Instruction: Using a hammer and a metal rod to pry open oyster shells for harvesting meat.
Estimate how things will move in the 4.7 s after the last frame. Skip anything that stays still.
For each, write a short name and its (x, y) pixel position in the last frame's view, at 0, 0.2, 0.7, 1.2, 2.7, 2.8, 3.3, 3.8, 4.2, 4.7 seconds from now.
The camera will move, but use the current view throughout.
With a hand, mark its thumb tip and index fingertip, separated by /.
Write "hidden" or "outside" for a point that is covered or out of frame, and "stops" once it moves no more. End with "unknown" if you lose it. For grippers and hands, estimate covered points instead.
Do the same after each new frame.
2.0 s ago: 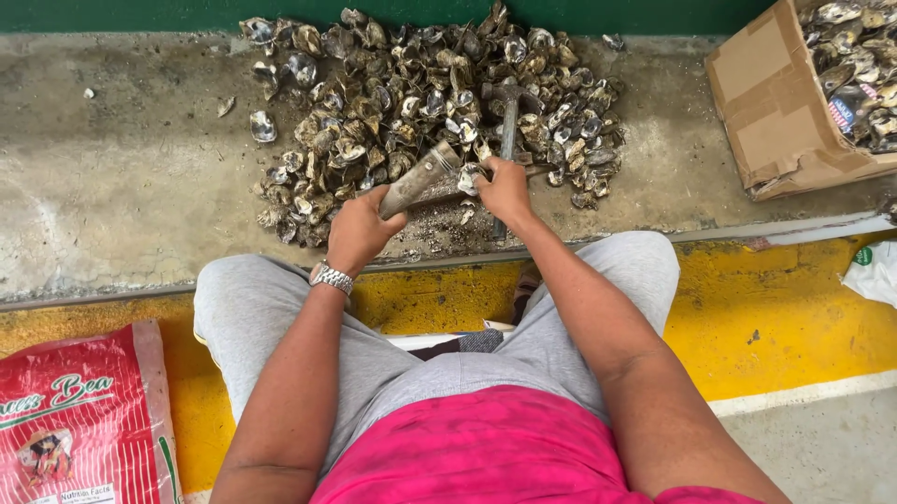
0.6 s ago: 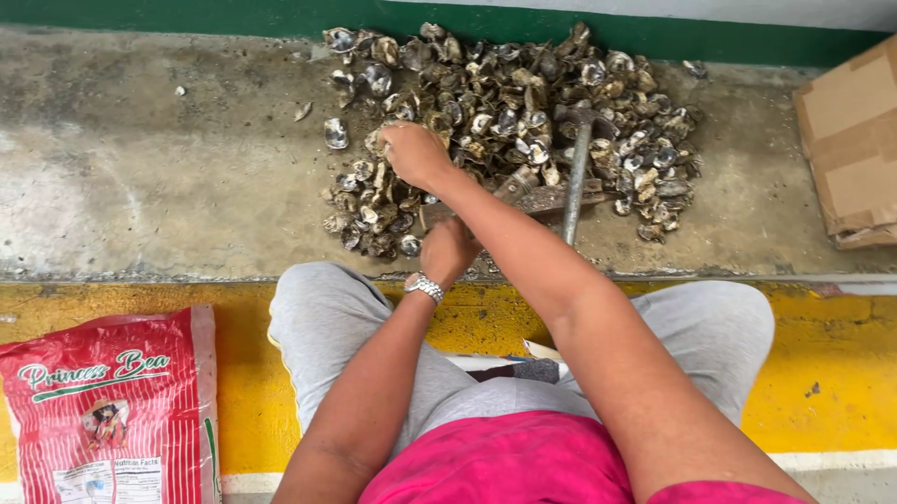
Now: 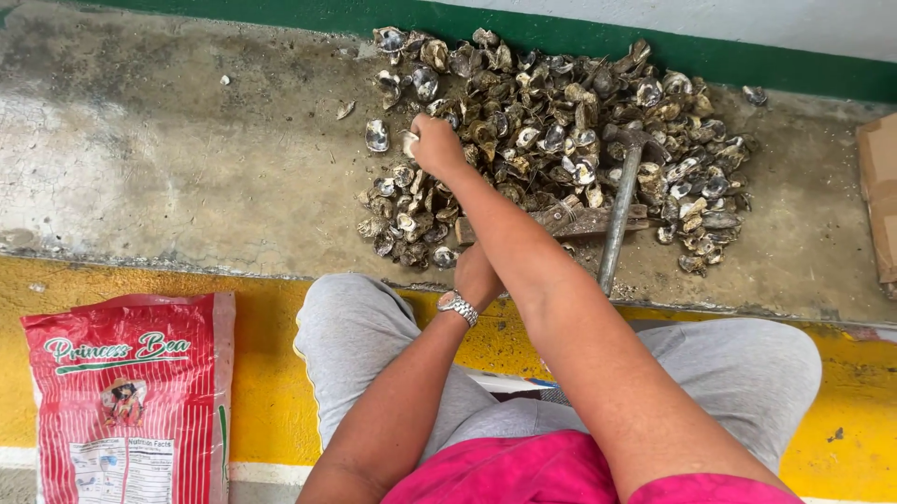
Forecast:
metal claw hammer: (626, 182) (626, 182) (626, 182) (623, 189) (572, 239) (569, 231) (619, 191) (613, 176) stops
thick cylindrical prying rod: (552, 218) (536, 214) (491, 201) (509, 230) (510, 228) (511, 233) (509, 225) (515, 237) (525, 256) (501, 200)
pearly oyster shell: (411, 144) (421, 139) (557, 226) (540, 232) (540, 232) (540, 232) (540, 232) (550, 229) (560, 251) (757, 152)
left hand: (516, 258)/(503, 260) (518, 260)/(504, 259) (485, 241)/(467, 222) (490, 264)/(479, 234) (499, 263)/(478, 253) (500, 264)/(479, 254) (495, 264)/(478, 244) (487, 267)/(486, 239) (492, 280)/(498, 250) (483, 238)/(473, 222)
right hand: (419, 141)/(418, 129) (434, 137)/(429, 122) (564, 213)/(562, 199) (612, 227)/(627, 220) (619, 340)/(633, 298) (620, 339)/(629, 294) (620, 265)/(630, 229) (607, 229)/(622, 219) (570, 255)/(555, 235) (739, 186)/(747, 169)

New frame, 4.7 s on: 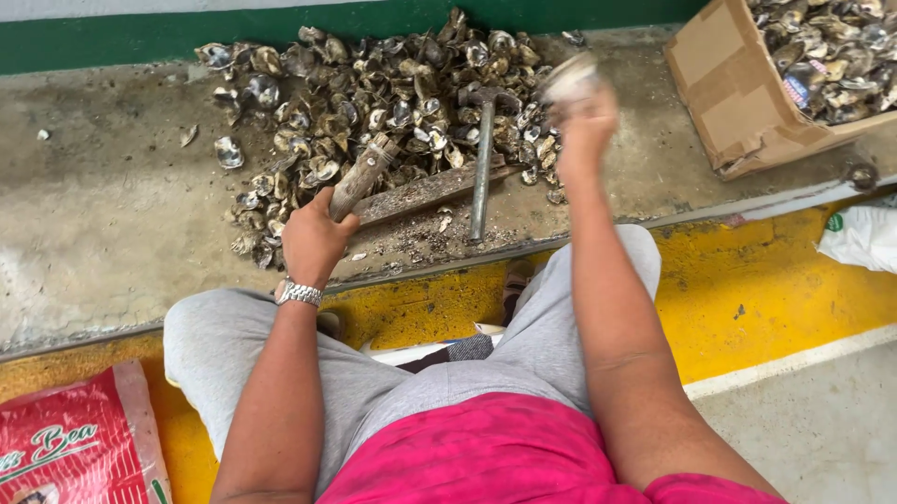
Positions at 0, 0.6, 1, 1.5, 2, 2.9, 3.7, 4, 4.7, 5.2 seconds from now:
metal claw hammer: (485, 143) (485, 143) (485, 143) (485, 143) (485, 143) (485, 143) (453, 151) (430, 174) (430, 182) (422, 175)
thick cylindrical prying rod: (360, 176) (374, 185) (371, 207) (405, 191) (393, 178) (362, 191) (372, 193) stops
white oyster shell with dark center: (228, 151) (228, 151) (228, 151) (228, 151) (220, 146) (390, 197) stops
left hand: (353, 216)/(341, 204) (367, 223)/(350, 207) (383, 223)/(369, 221) (375, 222)/(365, 222) (377, 221)/(368, 217) (356, 230)/(342, 217) (364, 235)/(341, 229) (361, 233)/(338, 228) (363, 236)/(341, 232) (366, 235)/(345, 230)
right hand: (561, 112)/(562, 96) (494, 135)/(488, 124) (342, 155)/(330, 143) (244, 178)/(217, 172) (229, 149)/(217, 133) (446, 178)/(434, 165) (480, 228)/(481, 187) (471, 256)/(461, 209) stops

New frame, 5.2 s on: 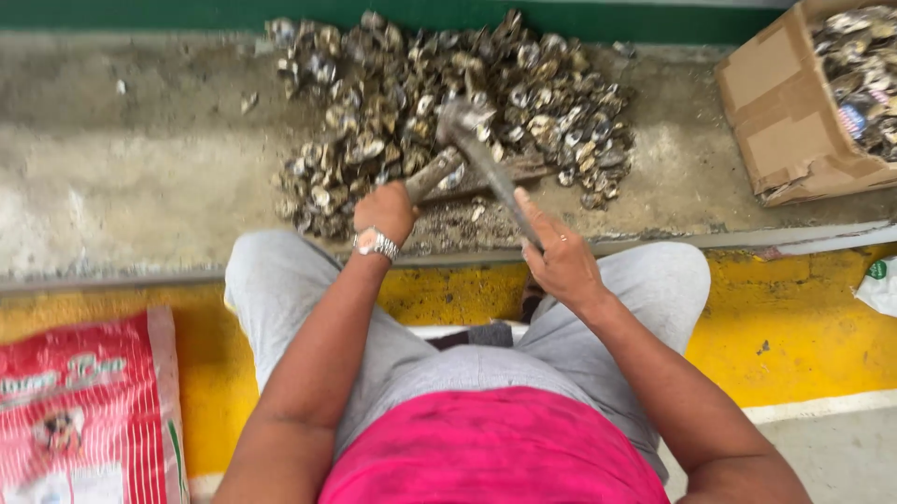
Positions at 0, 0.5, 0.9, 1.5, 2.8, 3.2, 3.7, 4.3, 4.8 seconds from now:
metal claw hammer: (484, 161) (476, 191) (536, 144) (527, 147) stops
thick cylindrical prying rod: (429, 176) (423, 189) (418, 175) (439, 180) (418, 153) (467, 180) (475, 190) (474, 183) (476, 193)
white oyster shell with dark center: (451, 178) (451, 178) (451, 162) (478, 169) hidden hidden hidden hidden hidden
left hand: (418, 215)/(398, 208) (418, 221)/(399, 211) (409, 211)/(395, 199) (420, 215)/(410, 205) (409, 196)/(398, 183) (448, 222)/(432, 219) (443, 224)/(432, 226) stops
right hand: (524, 248)/(518, 197) (519, 253)/(516, 204) (529, 162)/(529, 150) (474, 179)/(483, 156) (547, 123)/(540, 109) (384, 148)/(373, 140) (351, 184)/(327, 186) (358, 131)/(355, 132) (334, 196)/(337, 197)

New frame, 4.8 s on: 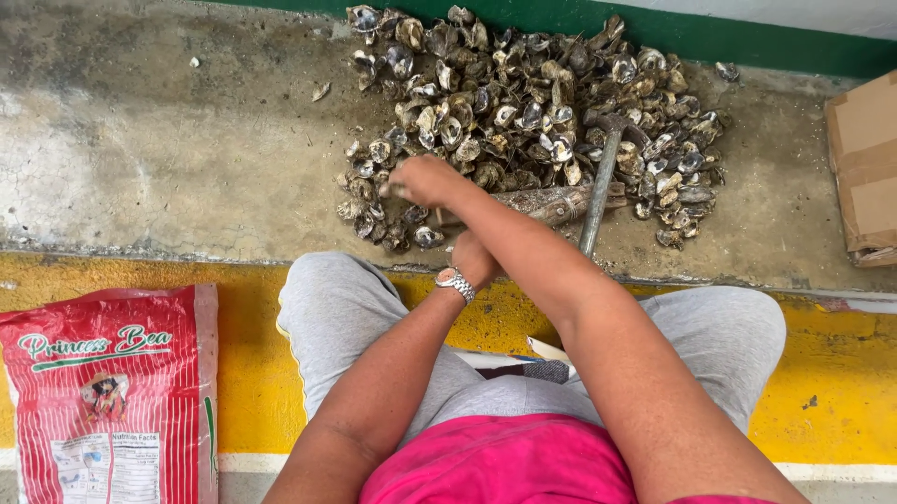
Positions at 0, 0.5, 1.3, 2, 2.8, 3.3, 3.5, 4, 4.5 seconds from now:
metal claw hammer: (605, 168) (605, 168) (605, 168) (622, 158) (590, 215) (614, 185) (605, 192) (580, 210) (574, 213)
thick cylindrical prying rod: (552, 211) (554, 211) (499, 182) (496, 186) (504, 195) (515, 193) (518, 191) (508, 198) (509, 197)
cream oyster shell: (391, 189) (422, 181) (557, 199) (557, 212) stops
left hand: (510, 244)/(499, 241) (516, 242)/(501, 239) (482, 222)/(465, 208) (481, 226)/(464, 206) (487, 232)/(468, 210) (495, 231)/(474, 222) (496, 230)/(475, 218) (496, 231)/(474, 218) (496, 230)/(481, 212)
right hand: (401, 195)/(403, 195) (435, 181)/(434, 183) (552, 200)/(539, 179) (603, 198)/(612, 182) (613, 282)/(619, 244) (629, 279)/(651, 226) (624, 288)/(646, 239) (609, 292)/(624, 250) (600, 298)/(613, 259)

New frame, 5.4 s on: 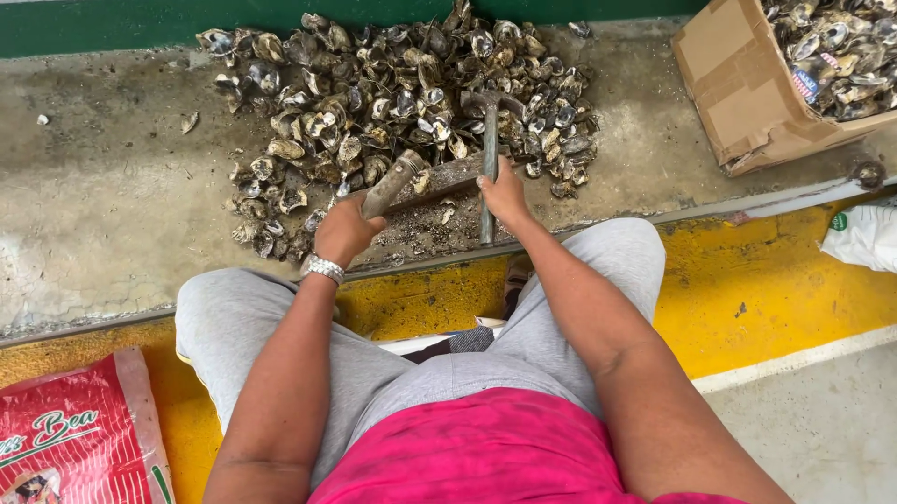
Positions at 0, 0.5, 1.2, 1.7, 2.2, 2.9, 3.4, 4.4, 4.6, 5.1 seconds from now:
thick cylindrical prying rod: (391, 185) (412, 190) (410, 170) (405, 171) (412, 210) (416, 209) (419, 208) (395, 178) (400, 183) (403, 184)
cream oyster shell: (421, 181) (447, 183) (474, 175) hidden hidden hidden hidden hidden hidden hidden
pale pointed oyster shell: hidden hidden hidden hidden hidden hidden (331, 88) (441, 186) stops
left hand: (386, 225)/(369, 207) (398, 230)/(386, 213) (405, 213)/(393, 207) (398, 209)/(385, 201) (423, 226)/(405, 218) (419, 230)/(408, 224) (421, 229)/(405, 216) (397, 212)/(373, 206) (400, 219)/(375, 208) (398, 221)/(375, 212)
right hand: (483, 180)/(489, 158) (450, 187)/(454, 167) (481, 176)/(474, 162) (545, 112)/(541, 100) (373, 155)/(362, 146) (317, 128)/(304, 123) (347, 86)/(339, 78) (456, 182)/(444, 153) (487, 177)/(502, 166) (509, 205)/(510, 170)

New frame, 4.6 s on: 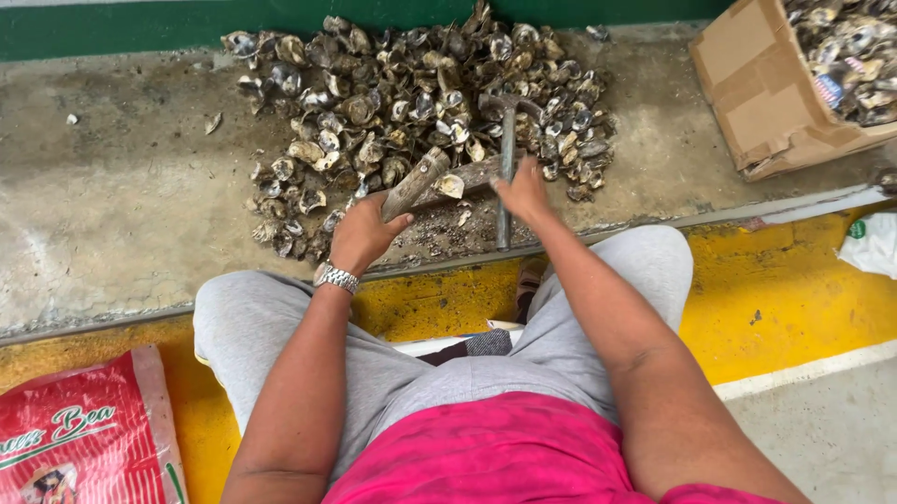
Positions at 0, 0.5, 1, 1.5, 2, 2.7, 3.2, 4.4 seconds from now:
metal claw hammer: (507, 147) (502, 134) (472, 179) (495, 163) (514, 140) stops
thick cylindrical prying rod: (413, 183) (416, 184) (413, 191) (423, 180) (412, 184) (435, 178) (413, 161) (428, 188)
pale pointed oyster shell: (450, 185) (450, 185) (450, 185) (450, 185) (451, 180) (477, 154) (488, 171) hidden
left hand: (414, 219)/(389, 207) (412, 221)/(388, 212) (412, 222)/(387, 217) (413, 222)/(389, 216) (413, 217)/(393, 213) (425, 217)/(406, 213) (414, 199)/(396, 196) (431, 214)/(409, 211)
right hand: (500, 177)/(515, 166) (523, 205)/(524, 170) (517, 256)/(506, 206) (525, 251)/(527, 206) (507, 179)/(516, 145) (478, 171)/(477, 153) (502, 168)/(495, 155) (393, 107)/(386, 98)

